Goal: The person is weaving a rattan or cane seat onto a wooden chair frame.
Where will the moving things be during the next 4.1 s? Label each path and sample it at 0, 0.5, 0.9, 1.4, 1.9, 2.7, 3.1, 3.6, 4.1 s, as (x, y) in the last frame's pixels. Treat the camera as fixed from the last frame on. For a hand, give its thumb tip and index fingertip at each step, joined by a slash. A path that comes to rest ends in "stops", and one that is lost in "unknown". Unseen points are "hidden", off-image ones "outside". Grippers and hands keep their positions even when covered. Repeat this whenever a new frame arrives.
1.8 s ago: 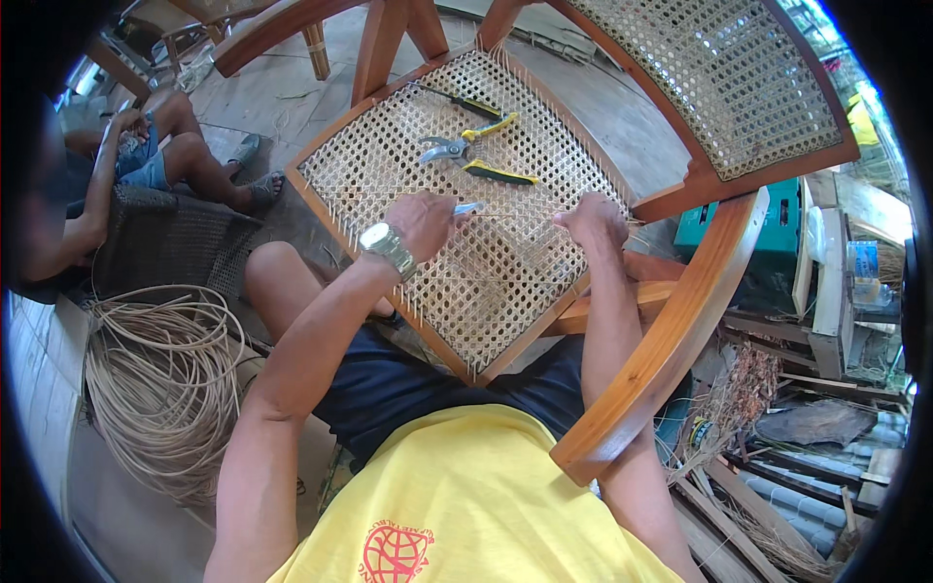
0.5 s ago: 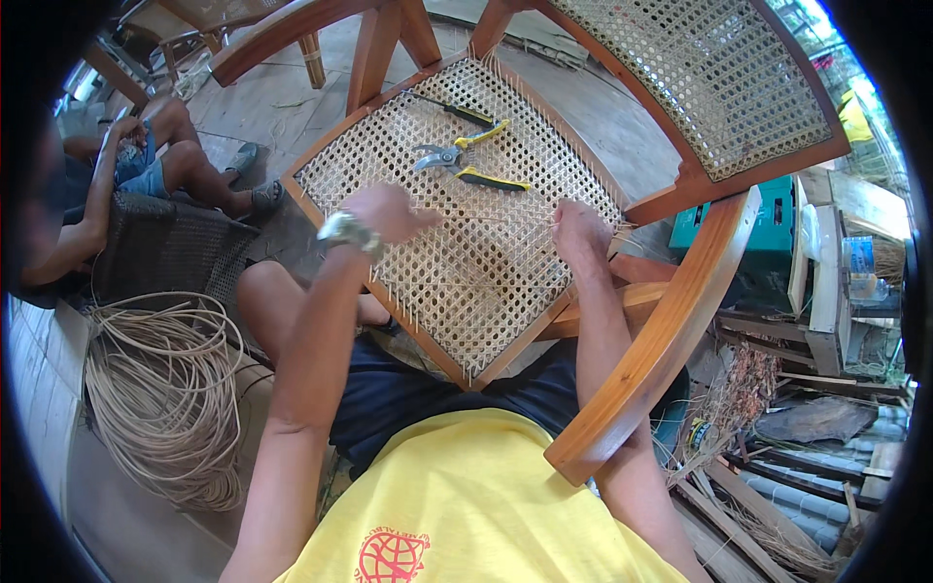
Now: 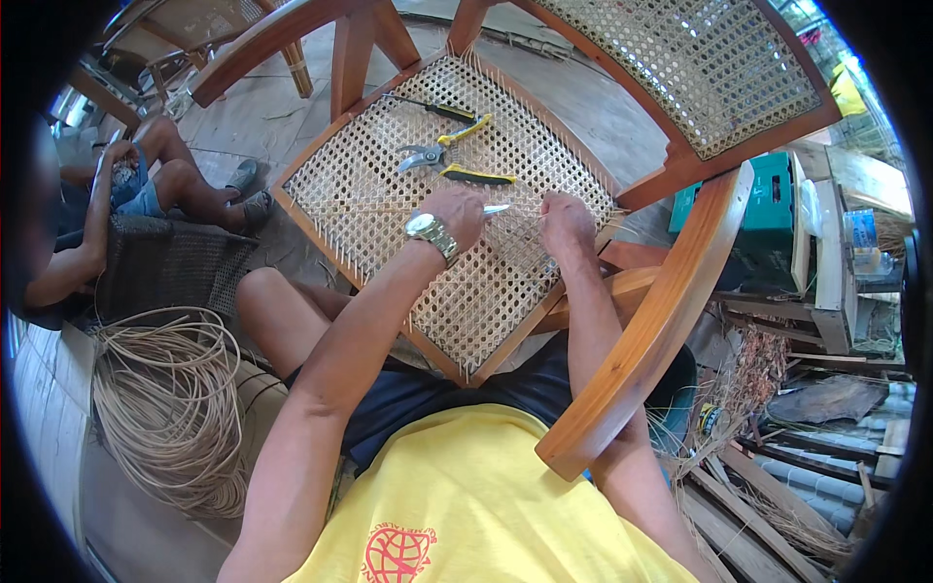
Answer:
small metal blade tool: (493, 210) (436, 211) (352, 204) (272, 202) (409, 247) (279, 241) (555, 254) (487, 218) (487, 222)
thin rattan strand: (522, 213) (488, 216) hidden hidden hidden (391, 220) (575, 186) (541, 192) (509, 214)
left hand: (482, 214)/(469, 216) (446, 217)/(421, 222) (286, 175)/(260, 185) (292, 195)/(285, 209) (406, 246)/(398, 231) (299, 240)/(286, 235) (526, 264)/(528, 254) (503, 221)/(486, 213) (482, 227)/(473, 231)
right hand: (551, 203)/(547, 213) (528, 267)/(532, 244) (596, 328)/(628, 307) (630, 263)/(688, 266) (557, 317)/(587, 297) (481, 205)/(487, 213) (582, 113)/(578, 113) (603, 143)/(597, 131) (536, 199)/(536, 201)

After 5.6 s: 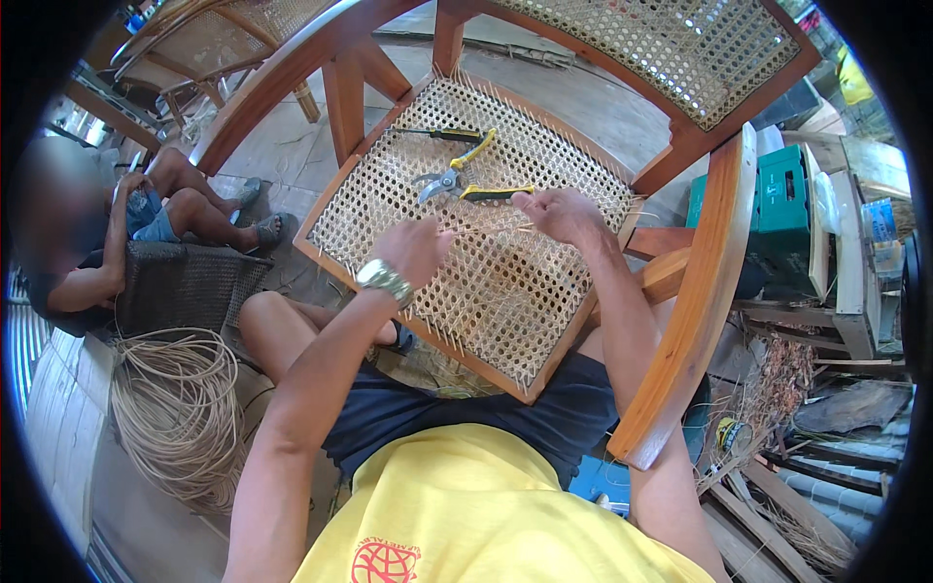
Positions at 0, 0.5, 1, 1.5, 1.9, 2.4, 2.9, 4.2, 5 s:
small metal blade tool: hidden hidden hidden (478, 240) (481, 244) (470, 263) (464, 256) hidden (454, 234)
thin rattan strand: (488, 229) (421, 237) (392, 226) (509, 226) (514, 222) (510, 221) (499, 227) (426, 239) (438, 238)
left hand: (455, 234)/(426, 249) (313, 249)/(296, 266) (313, 234)/(303, 252) (472, 241)/(468, 259) (478, 240)/(470, 256) (491, 241)/(487, 258) (498, 224)/(483, 250) (344, 261)/(327, 271) (451, 247)/(440, 245)
right hand: (515, 196)/(542, 217) (535, 223)/(533, 222) (476, 209)/(474, 214) (552, 218)/(548, 217) (549, 202)/(546, 200) (539, 201)/(535, 204) (514, 224)/(514, 223) (518, 226)/(520, 226) (549, 210)/(554, 198)

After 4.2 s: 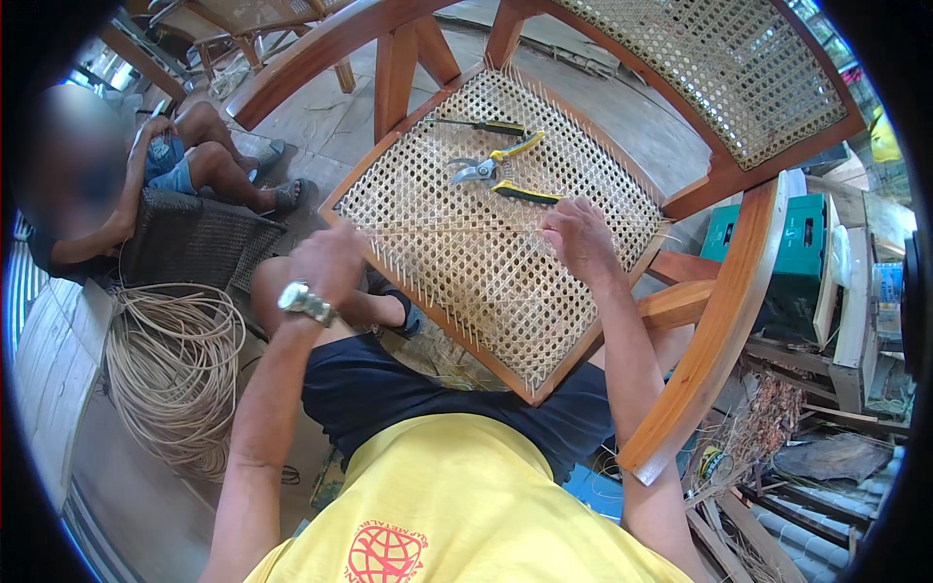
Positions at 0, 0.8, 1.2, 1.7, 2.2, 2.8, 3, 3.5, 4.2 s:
small metal blade tool: hidden (485, 227) (392, 227) (243, 351) (245, 436) hidden hidden hidden hidden
left hand: (370, 238)/(350, 245) (480, 240)/(469, 236) (411, 249)/(388, 240) (284, 343)/(260, 326) (248, 408)/(255, 407) (327, 368)/(289, 356) (329, 366)/(313, 354) (331, 337)/(322, 332) (461, 221)/(444, 211)
right hand: (549, 229)/(550, 230) (582, 219)/(588, 208) (550, 338)/(553, 326) (524, 271)/(527, 255) (522, 268)/(526, 255) (525, 261)/(527, 247) (518, 268)/(523, 250) (540, 240)/(552, 217) (646, 495)/(655, 487)

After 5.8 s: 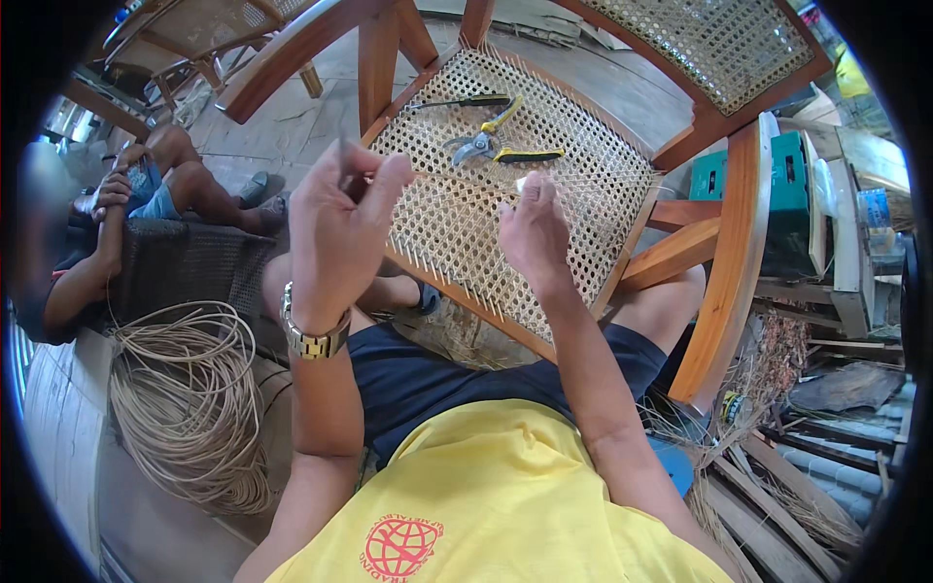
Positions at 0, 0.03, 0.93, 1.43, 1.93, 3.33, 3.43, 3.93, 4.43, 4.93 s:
small metal blade tool: (344, 154) (347, 154) (435, 147) (482, 147) hidden hidden hidden hidden (509, 210) (504, 215)
thin rattan strand: (459, 179) (465, 183) (499, 163) (516, 178) (464, 147) (555, 177) (555, 184) (512, 198) stops
small whitish wad of cloth: (525, 185) (522, 187) (557, 101) (497, 57) (404, 9) (548, 283) stops
left hand: (401, 166)/(386, 179) (410, 170)/(400, 182) (444, 171)/(449, 184) (495, 146)/(487, 143) (474, 193)/(474, 199) (456, 208)/(449, 205) (515, 221)/(508, 210) (479, 218)/(469, 218) (507, 212)/(500, 229) (502, 214)/(500, 230)
right hand: (512, 200)/(533, 190) (510, 200)/(528, 192) (564, 100)/(553, 86) (525, 189)/(528, 183) (431, 6)/outside (592, 122)/(591, 123) (586, 137)/(587, 135) (538, 185)/(541, 190) (546, 182)/(550, 184) (536, 184)/(540, 187)

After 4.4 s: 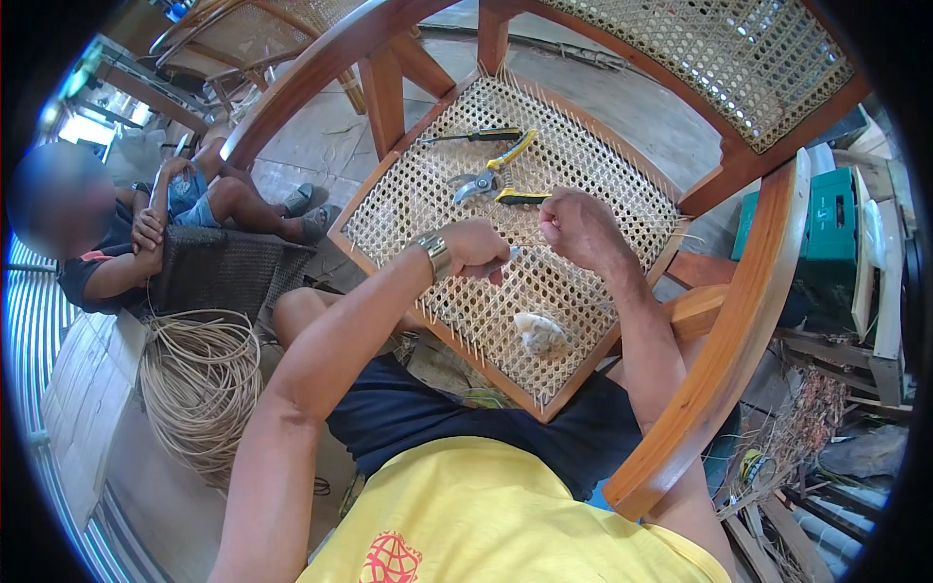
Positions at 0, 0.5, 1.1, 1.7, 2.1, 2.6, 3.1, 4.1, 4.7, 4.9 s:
small metal blade tool: (512, 252) (511, 255) hidden hidden hidden hidden hidden (494, 252) (478, 264) (471, 269)
thin rattan strand: (529, 245) (527, 239) (516, 239) (483, 250) (513, 249) (513, 242) (438, 255) (522, 242) (517, 242) (502, 244)
left hand: (511, 254)/(500, 272) (509, 254)/(506, 270) (507, 250)/(500, 266) (446, 258)/(424, 266) (496, 249)/(466, 254) (502, 258)/(485, 258) (374, 277)/(354, 286) (482, 254)/(468, 272) (492, 241)/(485, 257) (476, 202)/(491, 256)
right hand: (553, 225)/(557, 227) (546, 225)/(550, 228) (528, 231)/(540, 231) (529, 243)/(541, 242) (532, 247)/(532, 240) (538, 241)/(536, 240) (497, 246)/(502, 242) (549, 218)/(552, 220) (537, 228)/(537, 236) (509, 239)/(527, 246)

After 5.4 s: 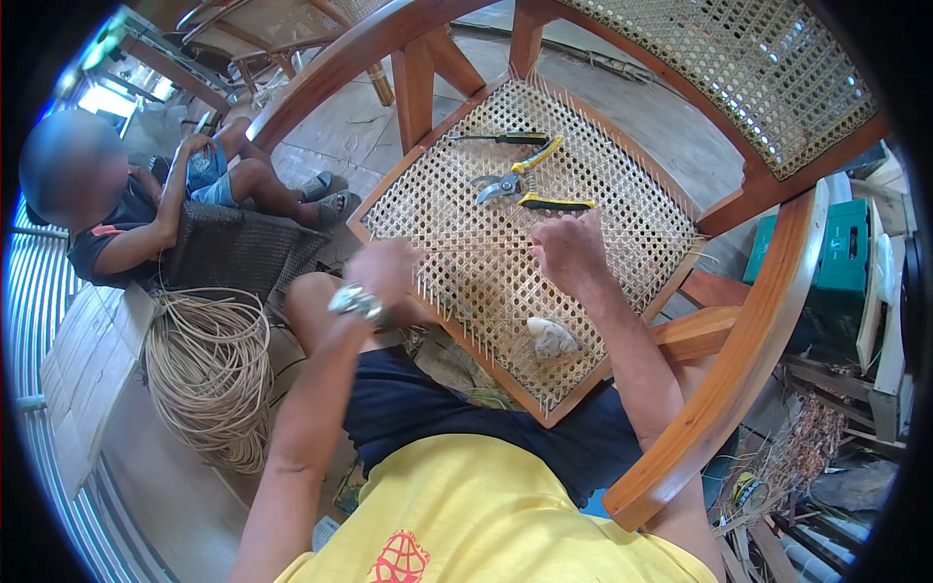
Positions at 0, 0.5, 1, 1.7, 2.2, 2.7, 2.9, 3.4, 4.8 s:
small metal blade tool: (449, 251) (401, 229) (478, 235) (493, 257) (490, 262) (487, 266) (484, 266) hidden hidden
thin rattan strand: (478, 246) (453, 233) (481, 245) (520, 245) (528, 244) (514, 245) stops
left hand: (423, 253)/(401, 262) (401, 233)/(393, 246) (468, 237)/(459, 246) (483, 253)/(472, 267) (499, 263)/(491, 268) (495, 230)/(487, 260) (493, 213)/(490, 262) (502, 252)/(474, 266) (489, 264)/(480, 265)
right hand: (540, 247)/(544, 250) (513, 219)/(505, 224) (501, 254)/(501, 245) (557, 233)/(552, 240) (548, 226)/(551, 226) (536, 232)/(537, 237) (521, 238)/(526, 242) (532, 241)/(532, 244) (531, 230)/(536, 234)

